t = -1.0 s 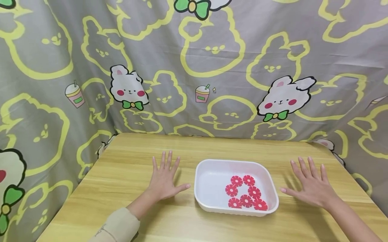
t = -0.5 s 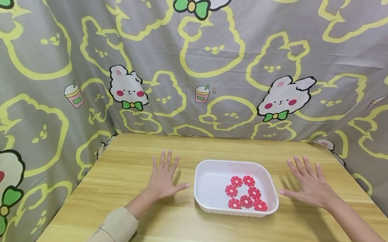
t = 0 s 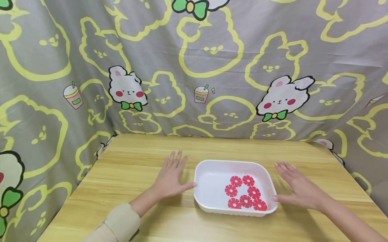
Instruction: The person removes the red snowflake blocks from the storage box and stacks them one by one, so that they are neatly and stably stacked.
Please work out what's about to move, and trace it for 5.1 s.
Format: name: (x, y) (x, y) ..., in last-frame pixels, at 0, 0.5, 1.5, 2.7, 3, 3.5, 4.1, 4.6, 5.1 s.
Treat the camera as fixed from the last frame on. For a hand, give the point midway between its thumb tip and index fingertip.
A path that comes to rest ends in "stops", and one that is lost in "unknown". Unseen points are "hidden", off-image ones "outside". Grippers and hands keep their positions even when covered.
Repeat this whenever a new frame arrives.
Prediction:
red snowflake block: (231, 191) (231, 191) (231, 191) (231, 191) (231, 190) (230, 191) (226, 188) (222, 187) (213, 183)
left hand: (191, 170) (202, 172) (226, 179) (229, 191) (229, 192) (228, 193) (225, 191) (220, 188) (211, 185)
right hand: (276, 182) (272, 191) (271, 194) unknown

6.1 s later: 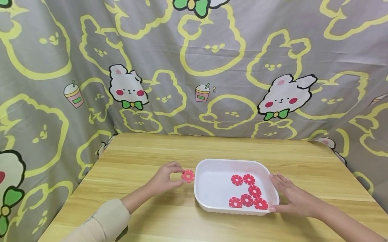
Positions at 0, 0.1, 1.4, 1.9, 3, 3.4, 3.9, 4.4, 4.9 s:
red snowflake block: (188, 176) (186, 176) (179, 188) stops
left hand: (185, 179) (183, 180) (176, 192) (176, 184) (213, 170) (228, 168) (240, 171) (238, 176) (235, 180)

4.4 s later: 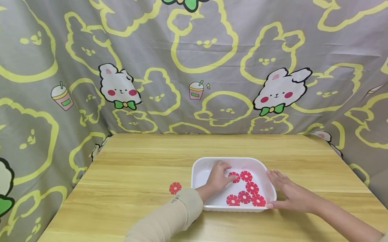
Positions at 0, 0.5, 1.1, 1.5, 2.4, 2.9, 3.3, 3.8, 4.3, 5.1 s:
red snowflake block: (234, 177) (234, 177) (234, 178) (234, 179) (227, 183) (221, 179) (214, 176) (205, 177) (193, 177) (177, 181)
left hand: (235, 174) (231, 178) (230, 180) (231, 181) (225, 184) (219, 180) (212, 178) (201, 178) (189, 179) (173, 185)

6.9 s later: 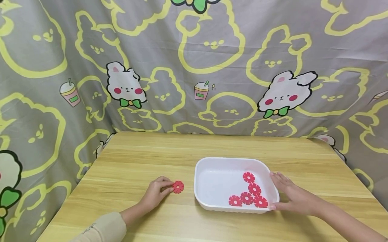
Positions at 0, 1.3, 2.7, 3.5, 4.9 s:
red snowflake block: (235, 200) (235, 200) (235, 200) (235, 200) (230, 192)
left hand: (173, 189) (189, 173) (241, 189) (233, 201) (227, 191)

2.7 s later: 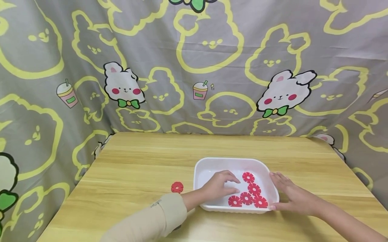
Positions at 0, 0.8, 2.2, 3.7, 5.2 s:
red snowflake block: (235, 201) (235, 201) (229, 193) (201, 180) (176, 187)
left hand: (240, 189) (232, 201) (226, 192) (197, 182) (172, 190)

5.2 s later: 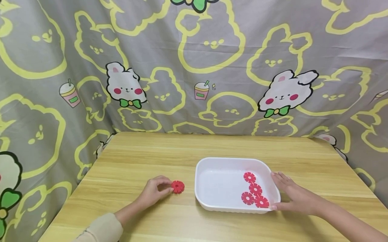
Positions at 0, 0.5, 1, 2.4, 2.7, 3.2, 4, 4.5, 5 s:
left hand: (174, 190) (174, 190) (174, 190) (173, 187) (176, 177) (194, 167) (229, 174) (247, 179) (248, 195)

